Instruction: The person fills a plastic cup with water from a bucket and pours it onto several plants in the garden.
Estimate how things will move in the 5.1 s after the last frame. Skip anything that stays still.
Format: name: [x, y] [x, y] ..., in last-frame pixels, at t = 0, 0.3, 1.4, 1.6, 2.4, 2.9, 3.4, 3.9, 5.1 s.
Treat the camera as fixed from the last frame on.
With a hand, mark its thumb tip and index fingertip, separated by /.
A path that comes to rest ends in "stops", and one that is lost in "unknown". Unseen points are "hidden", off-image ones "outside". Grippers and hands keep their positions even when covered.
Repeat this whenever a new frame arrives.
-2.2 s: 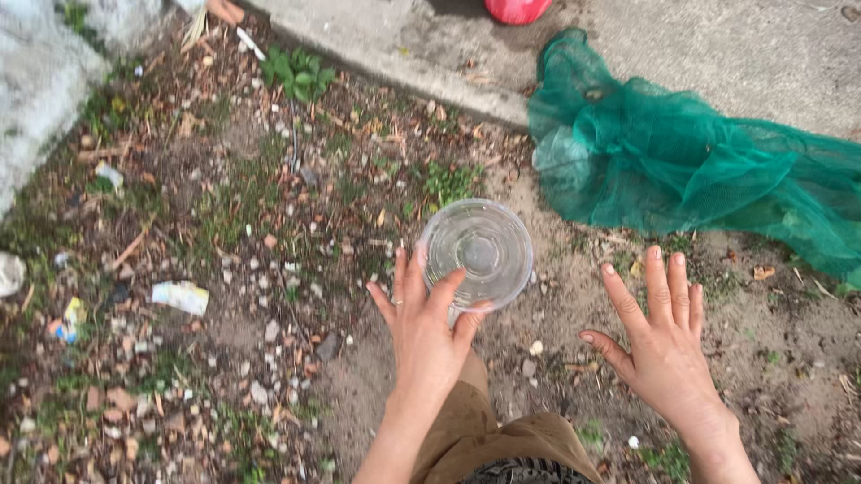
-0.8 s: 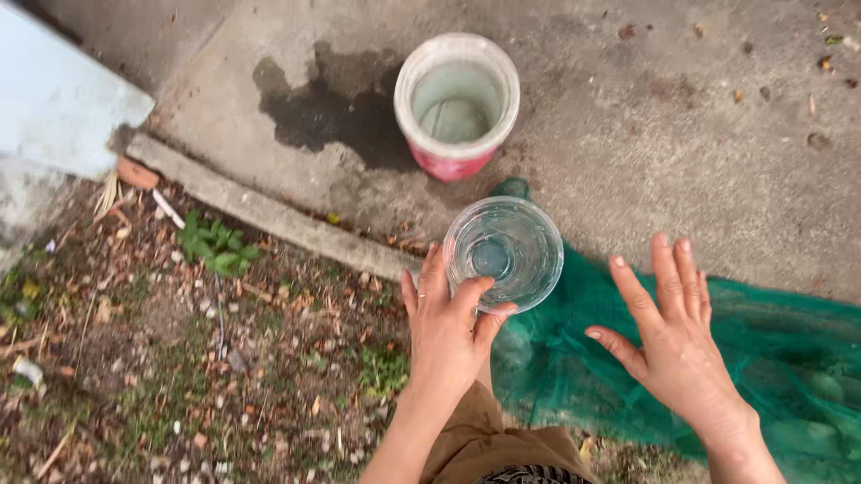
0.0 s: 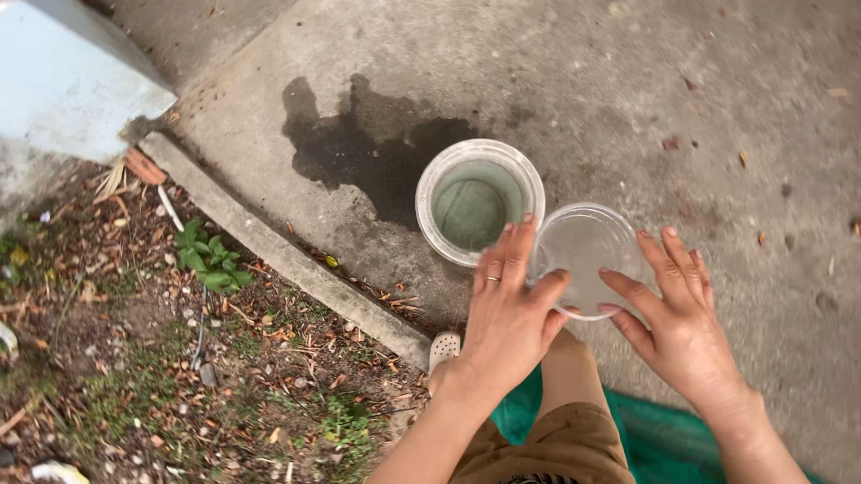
clear plastic cup: [587, 262] [585, 190] [500, 210] [502, 218] [497, 212] [517, 190] [397, 279] [225, 454] outside
left hand: [565, 316]/[558, 282] [566, 242]/[572, 228] [515, 228]/[511, 230] [509, 223]/[506, 226] [511, 237]/[510, 234] [543, 237]/[528, 220] [431, 331]/[418, 317] [295, 464]/[261, 474] outside
right hand: [610, 319]/[605, 279] [627, 223]/[611, 192] [578, 167]/[561, 128] [563, 165]/[544, 132] [554, 167]/[533, 138] [569, 201]/[502, 158] [448, 283]/[380, 261] [286, 434]/[188, 443] outside

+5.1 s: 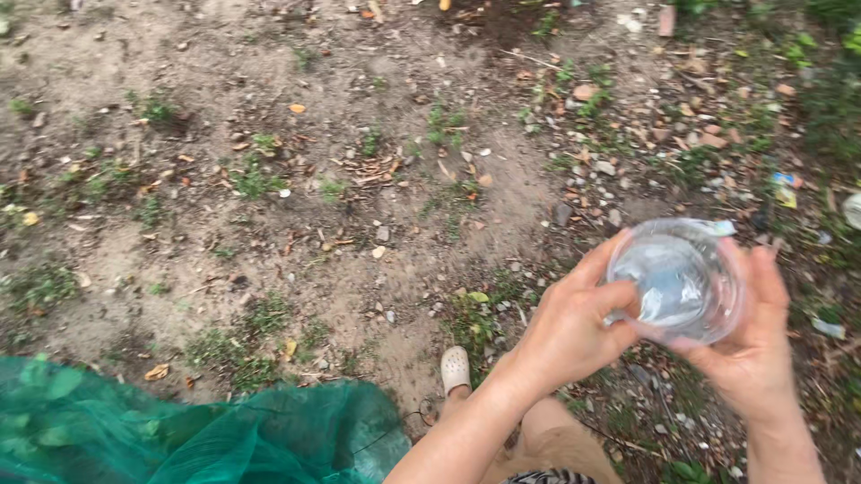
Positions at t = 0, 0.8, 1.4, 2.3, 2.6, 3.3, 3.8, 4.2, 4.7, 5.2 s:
clear plastic cup: [675, 282] outside outside outside outside outside outside outside outside outside
left hand: [644, 330]/[627, 315] outside outside outside outside outside outside outside outside outside
right hand: [673, 344]/[757, 254] outside outside outside outside outside outside outside outside outside

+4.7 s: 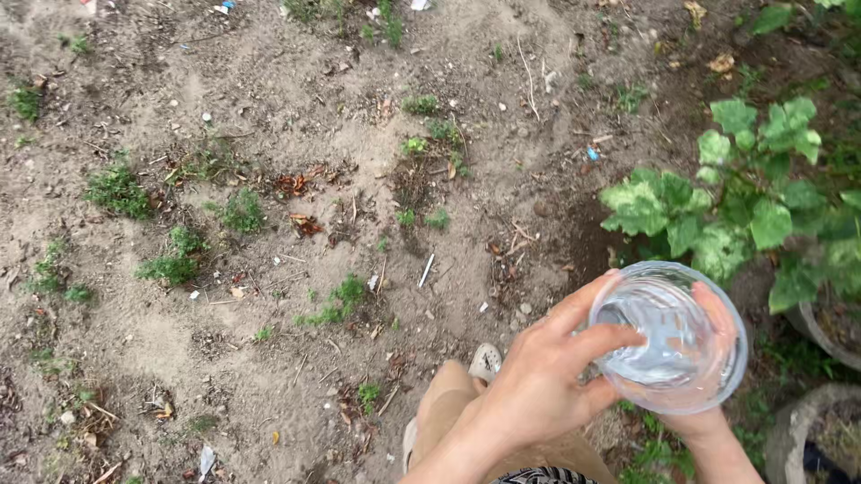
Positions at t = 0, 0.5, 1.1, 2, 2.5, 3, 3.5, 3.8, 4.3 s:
clear plastic cup: [663, 337] [713, 117] outside outside outside outside outside outside outside
left hand: [621, 384]/[627, 351] [701, 142]/[648, 42] outside outside outside outside outside outside outside
right hand: [614, 384]/[698, 296] [661, 173]/[742, 103] [712, 21]/outside outside outside outside outside outside outside

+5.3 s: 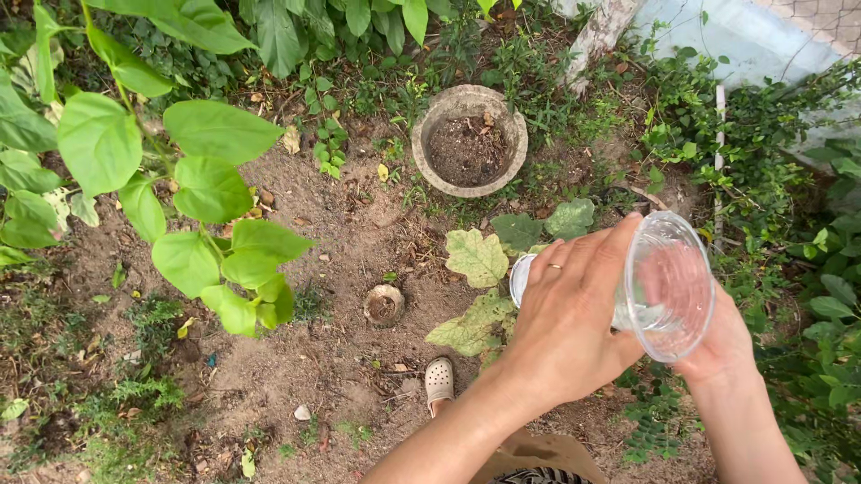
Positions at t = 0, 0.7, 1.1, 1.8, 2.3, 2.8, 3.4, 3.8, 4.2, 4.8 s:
clear plastic cup: [624, 285] [633, 289] [636, 295] [631, 312] [615, 317] [625, 322] [633, 316] [611, 312] [574, 316] [590, 314]
left hand: [641, 338]/[626, 212] [651, 341]/[636, 219] [651, 352]/[642, 227] [644, 368]/[641, 247] [633, 371]/[623, 252] [625, 373]/[636, 259] [651, 365]/[633, 253] [634, 364]/[600, 252] [583, 367]/[536, 269] [614, 364]/[577, 265]
right hand: [690, 255]/[670, 247] [697, 261]/[673, 252] [701, 273]/[676, 264] [699, 287]/[672, 282] [679, 295]/[656, 284] [687, 297]/[658, 285] [682, 307]/[652, 294] [654, 282]/[621, 284] [609, 278]/[568, 275] [647, 281]/[607, 285]

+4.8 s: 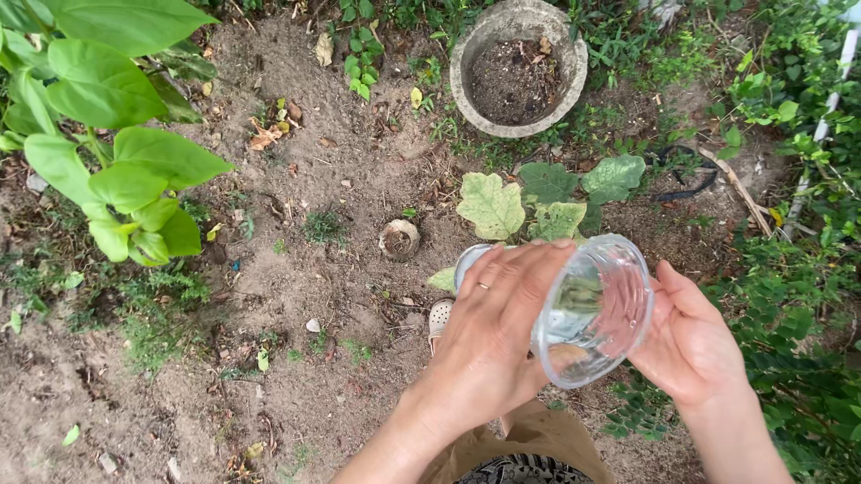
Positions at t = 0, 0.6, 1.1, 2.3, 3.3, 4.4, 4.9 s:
clear plastic cup: [565, 300] [530, 278] [524, 258] [604, 314] [571, 305] [604, 317] [649, 342]
left hand: [583, 358]/[560, 241] [556, 330]/[567, 243] [546, 298]/[578, 229] [606, 363]/[651, 287] [557, 342]/[610, 271] [589, 351]/[655, 289] [632, 386]/[642, 251]
right hand: [667, 266]/[618, 263] [679, 274]/[645, 274] [681, 291]/[646, 290] [703, 332]/[671, 317] [673, 313]/[621, 297] [676, 342]/[640, 322] [603, 392]/[682, 303]

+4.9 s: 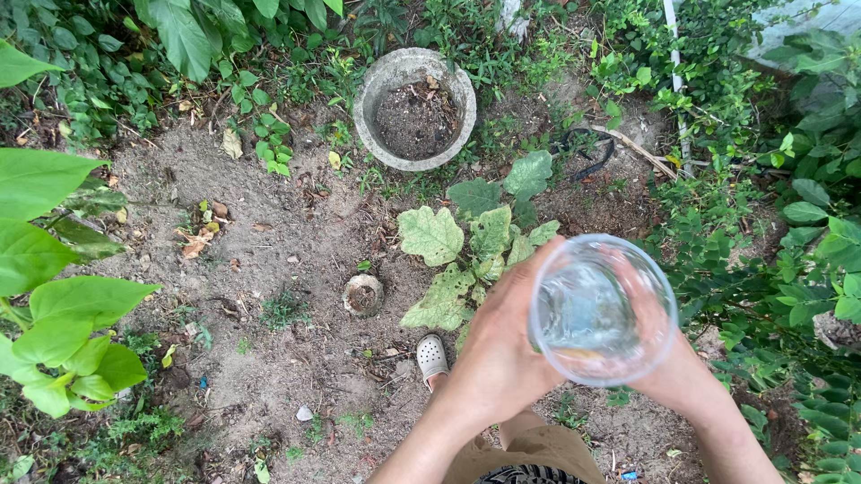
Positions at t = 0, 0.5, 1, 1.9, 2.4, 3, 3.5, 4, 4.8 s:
clear plastic cup: [599, 308] [687, 364] [712, 350] [709, 333] [702, 322] stops
left hand: [593, 353]/[555, 233] [629, 439]/[628, 278] [509, 258]/[555, 249] [523, 262]/[571, 252] [533, 259]/[564, 245] [542, 259]/[584, 252] [542, 258]/[587, 247] [536, 259]/[584, 249] [547, 256]/[594, 249]
right hand: [585, 368]/[615, 264] [641, 399]/[715, 307] [671, 388]/[754, 304] [674, 370]/[763, 292] [672, 354]/[754, 279] [666, 354]/[749, 278] [667, 353]/[752, 280] stops

